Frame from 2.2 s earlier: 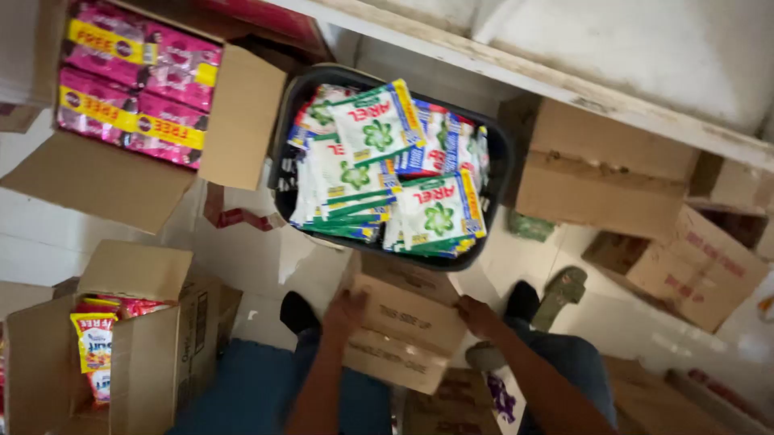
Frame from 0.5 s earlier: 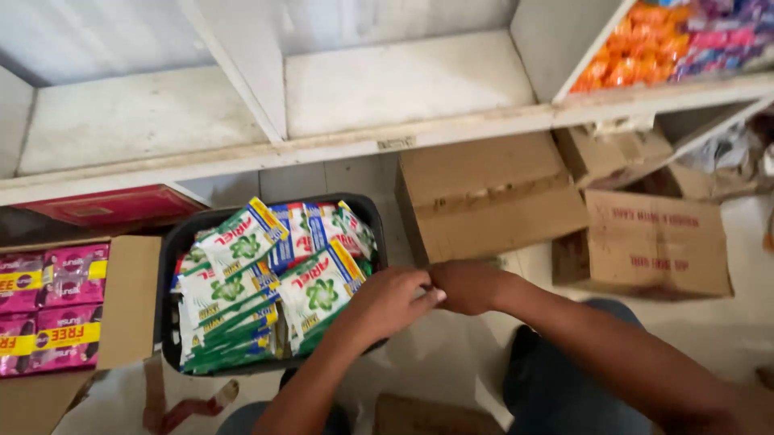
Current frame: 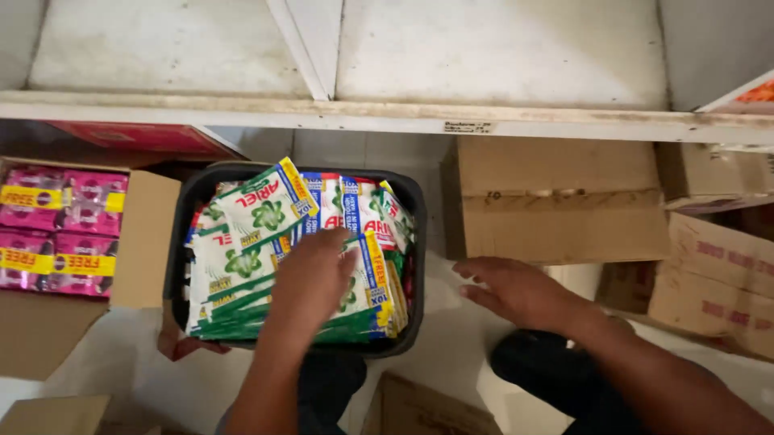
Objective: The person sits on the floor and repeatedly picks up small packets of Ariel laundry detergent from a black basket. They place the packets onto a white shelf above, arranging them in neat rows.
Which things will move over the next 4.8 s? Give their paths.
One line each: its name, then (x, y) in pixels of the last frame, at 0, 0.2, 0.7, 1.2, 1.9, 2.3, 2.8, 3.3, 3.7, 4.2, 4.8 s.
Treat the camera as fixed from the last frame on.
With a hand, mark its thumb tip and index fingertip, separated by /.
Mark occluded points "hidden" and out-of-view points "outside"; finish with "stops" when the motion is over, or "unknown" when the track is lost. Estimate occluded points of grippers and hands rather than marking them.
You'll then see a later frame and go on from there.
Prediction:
black plastic basket: (298, 259) (298, 259) (298, 259) (298, 259) (305, 252) (380, 292) (399, 269) stops
green and white Ariel packet: (357, 284) (357, 284) (362, 284) (390, 259) (347, 259) (390, 310) (399, 292) (426, 262) (424, 247) (429, 224) (411, 44)
left hand: (355, 254)/(348, 236) (349, 258)/(335, 237) (359, 252)/(345, 241) (356, 244)/(363, 232) (325, 262)/(315, 260) (357, 312)/(344, 295) (371, 294)/(364, 291) (384, 271)/(390, 252) (387, 256)/(388, 241) (387, 240)/(382, 224) (371, 25)/(349, 5)
right hand: (466, 292)/(458, 270) (455, 283)/(448, 260) (438, 302)/(432, 281) (425, 261)/(422, 255) (415, 286)/(416, 295) (487, 336)/(483, 320) (495, 259)/(513, 246) (454, 266)/(448, 246) (458, 254)/(455, 247) (472, 228)/(466, 222) (453, 48)/(475, 8)

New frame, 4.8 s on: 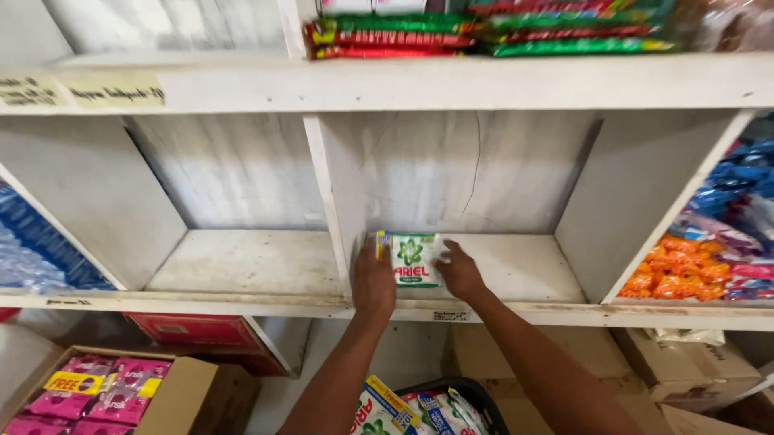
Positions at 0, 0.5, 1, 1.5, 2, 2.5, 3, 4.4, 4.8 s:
green and white Ariel packet: (409, 259) (397, 241) (389, 231) (395, 234) stops
green and white Ariel packet: (381, 413) (381, 413) (381, 413) (381, 413) (380, 424) (398, 423) outside (427, 402) (422, 354)
left hand: (386, 249)/(374, 239) (400, 257)/(386, 246) (396, 250)/(378, 237) (387, 250)/(391, 241) (366, 410)/(360, 404) (382, 433)/(376, 429) (401, 434)/(400, 423) (395, 403)/(392, 399) (390, 346)/(382, 345)
right hand: (434, 261)/(445, 241) (409, 261)/(410, 241) (403, 249)/(404, 227) (412, 251)/(409, 231) outside (427, 433)/(434, 422) outside (459, 389)/(454, 387) (452, 337)/(453, 338)

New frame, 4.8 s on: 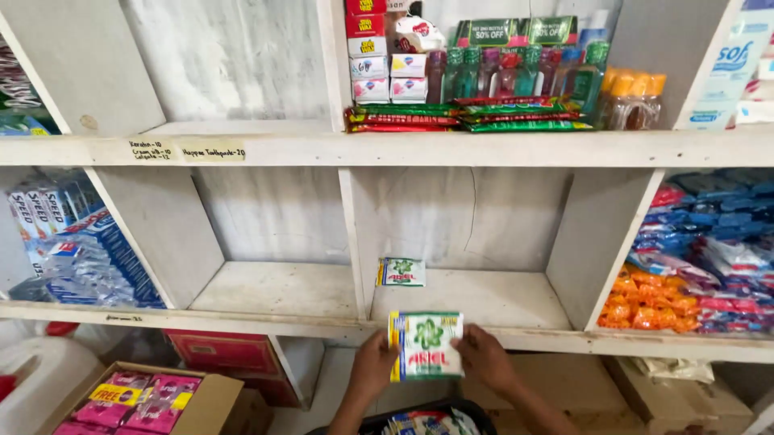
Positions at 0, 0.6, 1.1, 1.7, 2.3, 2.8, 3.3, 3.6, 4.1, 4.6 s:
green and white Ariel packet: (426, 344) (414, 287) (410, 283) (407, 282) (416, 289) (411, 288) (402, 284) stops
left hand: (401, 349)/(394, 349) (408, 297)/(407, 297) (409, 300)/(396, 288) (407, 309)/(396, 290) (419, 273)/(410, 270) (398, 294)/(399, 291) (408, 314)/(412, 306) (399, 385)/(395, 376) outside/(362, 430) outside
right hand: (454, 340)/(454, 343) (435, 291)/(439, 277) (432, 285)/(433, 280) (427, 292)/(431, 283) (429, 291)/(432, 277) (429, 292)/(429, 280) (437, 293)/(435, 281) (436, 382)/(431, 372) outside (432, 410)/(430, 396)

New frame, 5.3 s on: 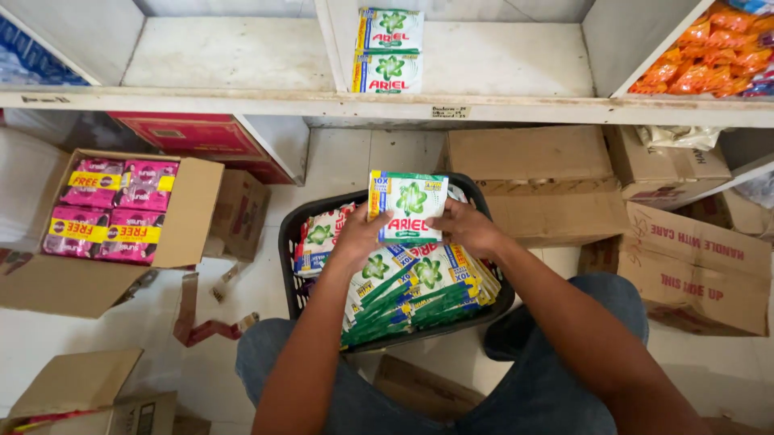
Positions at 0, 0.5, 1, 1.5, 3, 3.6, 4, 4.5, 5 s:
green and white Ariel packet: (408, 207) (417, 155) (399, 17) (382, 18) outside stops
green and white Ariel packet: (375, 266) (375, 266) (375, 266) (375, 266) (375, 266) (375, 266) (367, 252) (400, 241) (399, 206)
left hand: (391, 210)/(391, 203) (385, 173)/(386, 165) (369, 33)/(368, 23) (376, 50)/(372, 47) (382, 86)/(383, 78) (368, 229)/(365, 223) (378, 234)/(372, 227) (387, 234)/(387, 233) (374, 217)/(371, 188)
right hand: (427, 221)/(421, 211) (437, 167)/(432, 156) (420, 36)/(434, 20) (413, 35)/(416, 30) (415, 71)/(415, 56) (396, 262)/(386, 249) (400, 252)/(406, 239) (406, 222)/(401, 208) (430, 210)/(424, 200)

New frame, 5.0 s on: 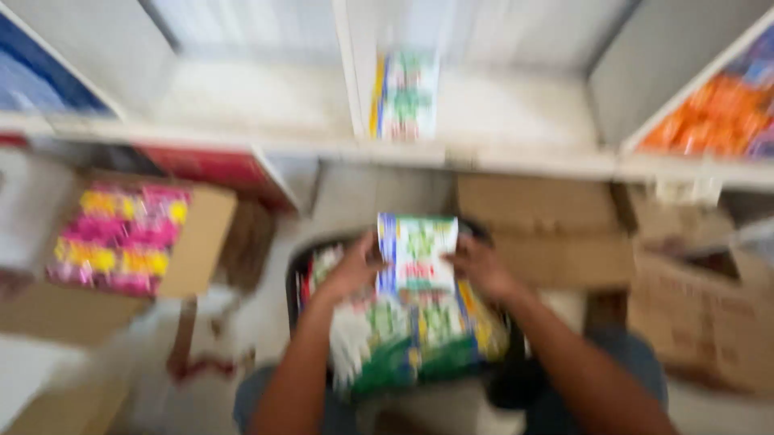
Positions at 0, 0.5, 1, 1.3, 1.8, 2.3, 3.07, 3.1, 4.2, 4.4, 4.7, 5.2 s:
green and white Ariel packet: (417, 254) (423, 154) (408, 101) (406, 97) (401, 102) (405, 110) stops
green and white Ariel packet: (377, 320) (377, 320) (377, 320) (377, 320) (377, 320) (377, 320) (376, 300) (377, 300) (414, 266) (412, 256) (414, 242) (419, 158)
left hand: (391, 262)/(389, 233) (391, 158)/(376, 129) (404, 122)/(400, 119) (405, 121)/(395, 122) (399, 125)/(387, 122) (425, 212)/(414, 212) (388, 286)/(381, 271) (390, 285)/(381, 268) (399, 273)/(402, 258) (398, 267)/(403, 254) (398, 259)/(395, 240) (392, 174)/(388, 171)
right hand: (444, 258)/(439, 247) (448, 158)/(448, 162) (429, 112)/(438, 103) (430, 107)/(433, 106) (427, 105)/(431, 104) (448, 133)/(450, 120) (416, 308)/(410, 296) (418, 308)/(413, 296) (443, 258)/(444, 259) (438, 269)/(433, 263) (442, 249)/(444, 251) (453, 167)/(462, 157)

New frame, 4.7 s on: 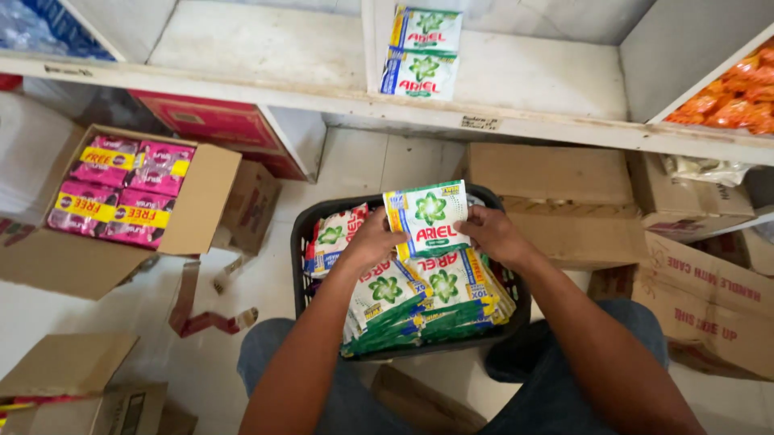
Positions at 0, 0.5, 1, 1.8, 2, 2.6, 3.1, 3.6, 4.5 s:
green and white Ariel packet: (428, 219) (438, 130) (446, 10) (433, 16) (430, 20) hidden hidden hidden hidden
green and white Ariel packet: (385, 288) (385, 288) (385, 288) (385, 288) (385, 288) (385, 288) (383, 291) (429, 287) (440, 270)
left hand: (409, 235)/(406, 215) (407, 146)/(403, 143) (425, 49)/(423, 15) (420, 54)/(416, 35) (417, 54)/(418, 35) (418, 228)/(412, 229) (392, 265)/(386, 261) (397, 277)/(392, 268) (425, 249)/(425, 246)
right hand: (455, 226)/(456, 228) (472, 141)/(482, 130) (462, 51)/(466, 35) (454, 42)/(459, 26) (455, 47)/(459, 30) (441, 240)/(434, 233) (414, 314)/(391, 282) (453, 243)/(446, 230) (441, 252)/(436, 236)

